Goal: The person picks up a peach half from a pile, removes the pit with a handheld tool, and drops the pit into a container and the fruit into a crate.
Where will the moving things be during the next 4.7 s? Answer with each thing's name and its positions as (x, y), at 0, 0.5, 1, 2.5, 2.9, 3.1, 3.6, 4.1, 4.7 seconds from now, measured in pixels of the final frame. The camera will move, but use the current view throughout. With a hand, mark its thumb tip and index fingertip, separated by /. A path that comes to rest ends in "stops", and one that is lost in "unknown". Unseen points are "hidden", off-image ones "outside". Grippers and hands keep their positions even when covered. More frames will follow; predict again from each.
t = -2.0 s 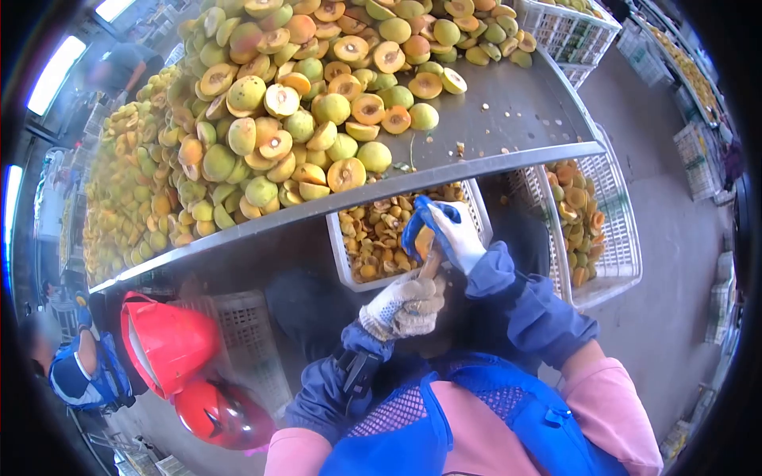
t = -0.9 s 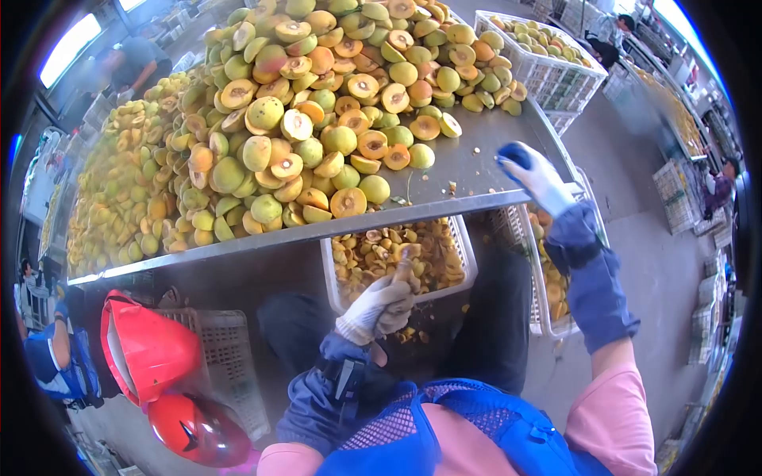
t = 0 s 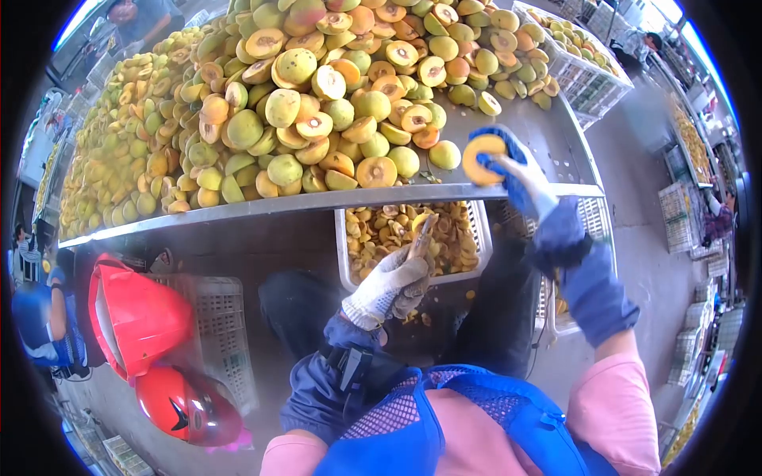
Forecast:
wooden-handled pitting tool: (421, 240) (464, 255) (468, 263) (477, 278) (428, 255) (428, 254) (424, 247) (464, 239) (458, 261)
yellow-orange peach half: (485, 159) (475, 234) (478, 244) (460, 244) (568, 229) stops
green-skinned peach half: (444, 155) (444, 155) (444, 155) (444, 155) (444, 155) (444, 155) (475, 146) (493, 228) (479, 247)
left hand: (424, 263)/(430, 266) (458, 284)/(461, 271) (452, 294)/(464, 267) (474, 299)/(474, 298) (432, 274)/(429, 279) (429, 271)/(429, 276) (431, 268)/(427, 265) (441, 283)/(453, 263) (434, 301)/(435, 270)
right hand: (488, 154)/(478, 137) (487, 231)/(480, 210) (500, 241)/(475, 232) (502, 217)/(471, 229) (583, 214)/(577, 207) (559, 177)/(572, 161) (488, 134)/(466, 130) (497, 211)/(471, 199) (480, 232)/(470, 218)

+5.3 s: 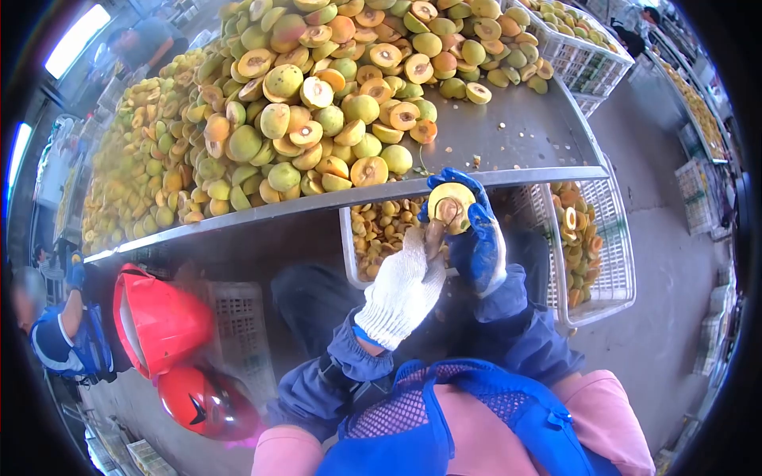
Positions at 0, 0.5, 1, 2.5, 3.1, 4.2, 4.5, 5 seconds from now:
wooden-handled pitting tool: (437, 231) (452, 251) (457, 258) (419, 256) (406, 243) (465, 248) (461, 251) (443, 260)
green-skinned peach half: (451, 207) (468, 230) (465, 230) hidden hidden hidden hidden hidden
yellow-green peach half: (395, 159) (395, 159) (395, 159) (395, 159) (391, 157) (473, 234) (468, 237) (450, 249)
left hand: (427, 284)/(432, 258) (445, 305)/(441, 279) (462, 294)/(462, 274) (427, 265)/(416, 272) (410, 259)/(410, 264) (450, 277)/(444, 254) (445, 277)/(441, 255) (424, 288)/(428, 257)
right hand: (472, 204)/(448, 179) (485, 220)/(461, 202) (489, 223)/(477, 204) (588, 217)/(592, 210) (393, 172)/(394, 139) (472, 239)/(471, 216) (473, 228)/(463, 216) (451, 249)/(459, 217)

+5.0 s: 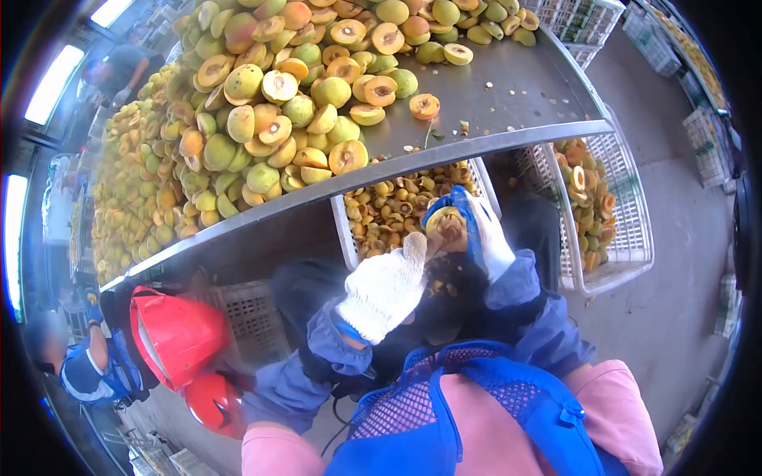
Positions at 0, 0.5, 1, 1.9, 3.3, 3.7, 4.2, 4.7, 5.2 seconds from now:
wooden-handled pitting tool: (433, 244) (434, 240) (432, 250) (436, 239) (392, 209) (434, 214) (430, 213) (447, 218) (446, 222)
yellow-green peach half: (446, 227) (444, 223) (444, 230) (441, 210) hidden hidden hidden hidden hidden
small orange peach half: (424, 106) (424, 106) (424, 106) (424, 106) (437, 132) (452, 178) (453, 204) (464, 195) (460, 203)
left hand: (417, 276)/(416, 242) (423, 283)/(422, 259) (434, 299)/(428, 269) (436, 273)/(442, 262) (397, 257)/(396, 237) (421, 261)/(412, 230) (432, 249)/(435, 230) (436, 271)/(431, 240) (439, 269)/(428, 236)
right hand: (445, 228)/(449, 193) (462, 208)/(437, 202) (456, 188)/(431, 203) (454, 171)/(428, 189) (432, 123)/(418, 118) (459, 168)/(439, 144) (473, 205)/(458, 174) (505, 178)/(470, 164) (491, 183)/(448, 180)

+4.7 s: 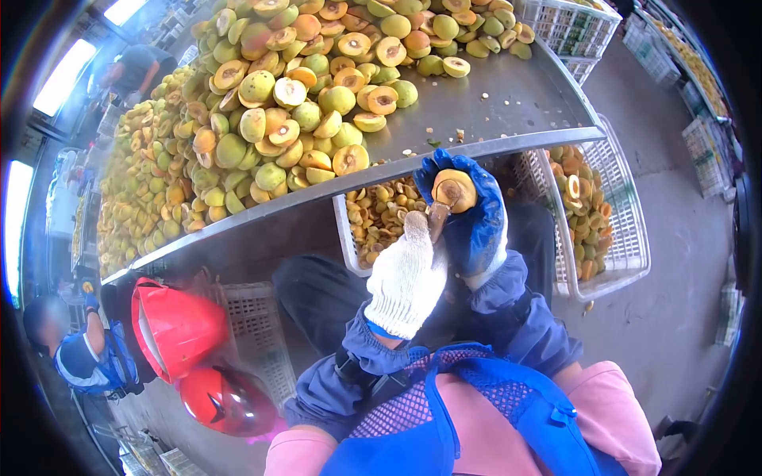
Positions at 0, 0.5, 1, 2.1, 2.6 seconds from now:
wooden-handled pitting tool: (439, 214) (438, 218) (439, 228) (427, 226) (420, 225)
small orange peach half: (454, 190) (448, 196) (441, 207) (444, 198) hidden
left hand: (428, 264)/(424, 234) (431, 262)/(421, 230) (432, 286)/(431, 259) (415, 257)/(428, 254) (425, 247)/(423, 249)
right hand: (488, 173)/(457, 160) (475, 176)/(437, 175) (470, 181)/(432, 183) (462, 162)/(444, 177) (450, 89)/(455, 57)

